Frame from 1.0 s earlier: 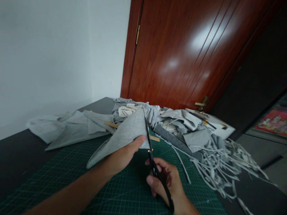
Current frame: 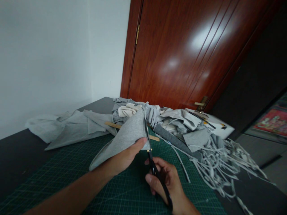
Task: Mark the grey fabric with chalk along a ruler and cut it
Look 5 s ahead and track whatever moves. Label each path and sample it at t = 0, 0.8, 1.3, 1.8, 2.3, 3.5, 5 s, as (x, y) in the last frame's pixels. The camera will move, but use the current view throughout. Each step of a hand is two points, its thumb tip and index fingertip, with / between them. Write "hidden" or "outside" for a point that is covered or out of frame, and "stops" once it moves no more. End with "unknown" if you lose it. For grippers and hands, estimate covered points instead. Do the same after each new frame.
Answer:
triangular grey fabric piece: (127, 137) (128, 137) (128, 139) (125, 136) (128, 137) (129, 139) (120, 133)
left hand: (149, 138)/(148, 152) (149, 138)/(147, 152) (149, 140)/(149, 152) (144, 135)/(143, 142) (147, 136)/(144, 146) (149, 141)/(144, 151) (139, 126)/(133, 117)

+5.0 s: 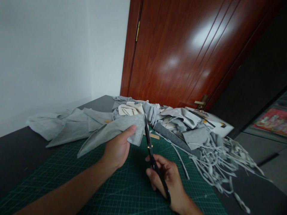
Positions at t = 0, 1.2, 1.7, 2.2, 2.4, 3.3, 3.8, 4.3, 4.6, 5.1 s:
black scissors: (152, 157) (153, 156) (152, 156) (152, 156) (152, 156) (153, 156) (153, 155) (156, 152) (155, 153) (152, 157)
triangular grey fabric piece: (120, 130) hidden hidden (125, 131) (124, 131) (125, 131) (129, 133) (133, 135) (135, 136) (128, 144)
right hand: (144, 169)/(144, 164) (143, 173)/(145, 160) (142, 173)/(145, 160) (144, 169)/(145, 163) (144, 167)/(145, 164) (144, 165)/(144, 163) (142, 170)/(145, 161) (147, 163)/(148, 159) (148, 164)/(147, 160) (146, 174)/(145, 165)

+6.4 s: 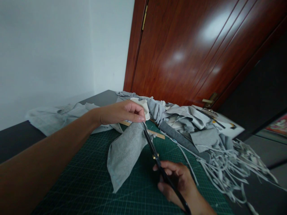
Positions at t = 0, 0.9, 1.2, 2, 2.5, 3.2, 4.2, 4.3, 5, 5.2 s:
black scissors: (159, 165) (157, 167) stops
triangular grey fabric piece: (126, 151) (118, 156) (118, 157) (116, 161) (116, 161) (116, 162) (115, 162) (115, 162) (121, 162) (121, 162)
left hand: (144, 121)/(138, 124) (146, 125)/(137, 127) (147, 124)/(136, 127) (145, 125)/(132, 128) (143, 125)/(133, 128) (143, 125)/(133, 129) (143, 125)/(132, 128) (143, 126)/(132, 129) (131, 132)/(138, 128) (131, 134)/(134, 130)
right hand: (156, 187)/(151, 172) (159, 192)/(150, 178) (159, 192)/(150, 177) (158, 194)/(150, 179) (153, 196)/(149, 176) (155, 202)/(151, 174) (150, 193)/(148, 182) stops

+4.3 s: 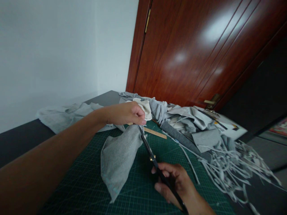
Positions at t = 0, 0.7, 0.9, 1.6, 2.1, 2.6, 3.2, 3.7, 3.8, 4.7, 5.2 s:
triangular grey fabric piece: (120, 158) (125, 158) (125, 158) (123, 154) (128, 152) (119, 150) stops
left hand: (146, 124)/(136, 127) (135, 129)/(142, 127) (134, 132)/(138, 128) (133, 123)/(131, 121) (138, 116)/(134, 121) (140, 116)/(132, 119) (141, 118)/(133, 121) stops
right hand: (153, 188)/(150, 178) (153, 187)/(151, 178) (153, 187)/(151, 177) (155, 187)/(152, 177) (155, 188)/(152, 178) (156, 190)/(153, 177) (161, 201)/(155, 170) (162, 202)/(155, 169) (163, 201)/(154, 170) (157, 195)/(153, 172) (156, 193)/(153, 176)

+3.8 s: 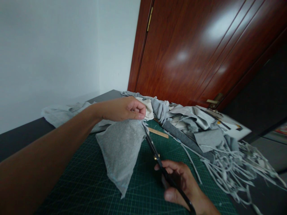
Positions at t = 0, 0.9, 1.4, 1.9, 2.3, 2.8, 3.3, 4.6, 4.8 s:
triangular grey fabric piece: (122, 149) (122, 149) (122, 149) (122, 148) (129, 148) (125, 143) stops
left hand: (145, 119)/(138, 121) (144, 118)/(138, 121) (144, 118)/(137, 120) (144, 118)/(137, 119) (137, 119)/(144, 116) (141, 110)/(141, 105) (143, 111)/(143, 106) (144, 112)/(144, 108) (140, 114)/(147, 107)
right hand: (166, 199)/(157, 169) (159, 193)/(156, 171) (159, 191)/(155, 174) (156, 190)/(154, 176) (157, 188)/(154, 174) (157, 186)/(155, 172) (162, 193)/(157, 168) (155, 183)/(155, 171) (156, 182)/(155, 170)

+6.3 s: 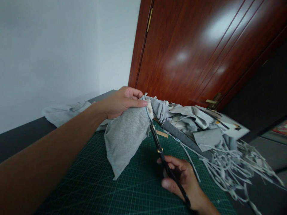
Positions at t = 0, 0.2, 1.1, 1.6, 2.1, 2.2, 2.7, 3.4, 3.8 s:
left hand: (149, 107)/(145, 106) (150, 109)/(146, 108) (152, 111)/(147, 110) (153, 111)/(148, 112) (153, 110)/(146, 111) (153, 110)/(146, 110) (150, 109)/(145, 110) (154, 112)/(149, 115) (154, 112)/(148, 115)
right hand: (159, 185)/(158, 165) (159, 184)/(158, 164) (160, 186)/(156, 164) (157, 181)/(155, 165) (156, 178)/(155, 167) (155, 177)/(155, 168) (156, 178)/(156, 165) (157, 181)/(157, 163) (156, 178)/(156, 164)

